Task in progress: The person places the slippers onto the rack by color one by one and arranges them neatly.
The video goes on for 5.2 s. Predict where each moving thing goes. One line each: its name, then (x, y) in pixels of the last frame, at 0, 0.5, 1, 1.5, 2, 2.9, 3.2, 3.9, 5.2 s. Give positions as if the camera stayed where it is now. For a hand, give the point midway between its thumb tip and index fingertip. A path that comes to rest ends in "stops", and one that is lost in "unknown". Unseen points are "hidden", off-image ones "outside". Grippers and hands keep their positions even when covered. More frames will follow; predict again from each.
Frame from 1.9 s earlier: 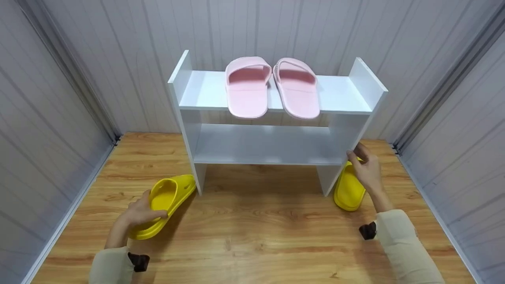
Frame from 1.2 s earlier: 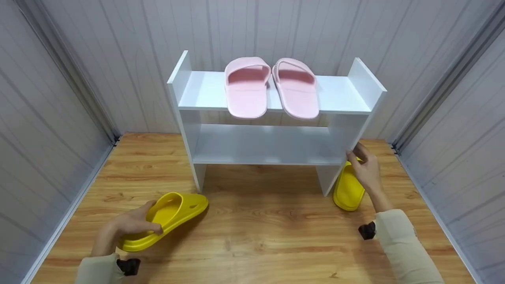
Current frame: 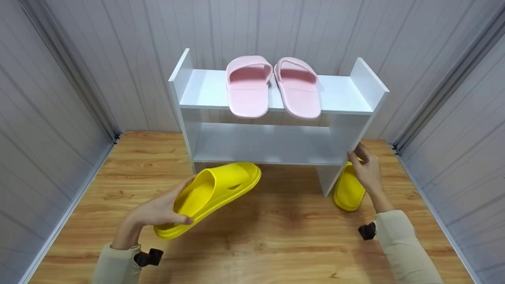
yellow slipper: (208, 199) (217, 180) (226, 168) (233, 160) (233, 155) (233, 155) (238, 153) (243, 149) (244, 147)
left hand: (193, 195) (205, 179) (215, 168) (223, 158) (222, 156) (215, 177) (224, 174) (233, 172) (188, 139)

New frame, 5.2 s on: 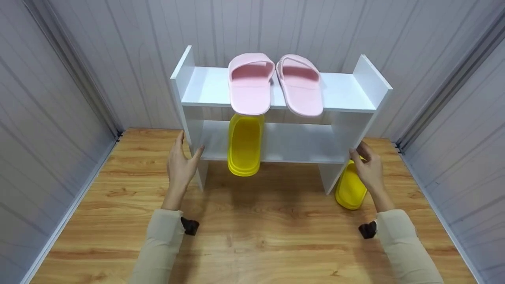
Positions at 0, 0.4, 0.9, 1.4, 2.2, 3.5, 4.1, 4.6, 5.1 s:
right hand: (350, 144) (350, 143) (350, 143) (365, 146) (354, 176) (356, 181) (355, 178) (357, 176) (362, 178)

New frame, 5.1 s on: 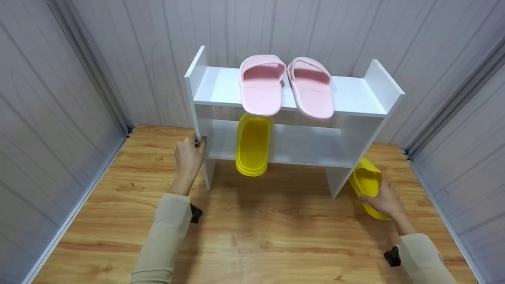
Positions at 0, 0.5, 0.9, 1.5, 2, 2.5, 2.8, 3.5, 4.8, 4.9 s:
yellow slipper: (370, 189) (375, 195) (377, 200) (379, 217) (352, 213) (339, 202) (333, 188) (329, 172) (322, 157) (323, 157)
right hand: (369, 182) (375, 189) (378, 194) (382, 209) (358, 207) (351, 200) (349, 191) (340, 177) (335, 159) (337, 160)

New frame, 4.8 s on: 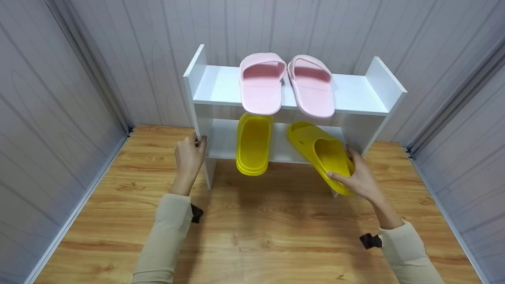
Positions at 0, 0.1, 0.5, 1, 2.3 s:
yellow slipper: (323, 156) (324, 156) (325, 157) (323, 157) (301, 147)
right hand: (336, 158) (338, 159) (351, 169) (346, 178) (311, 174)

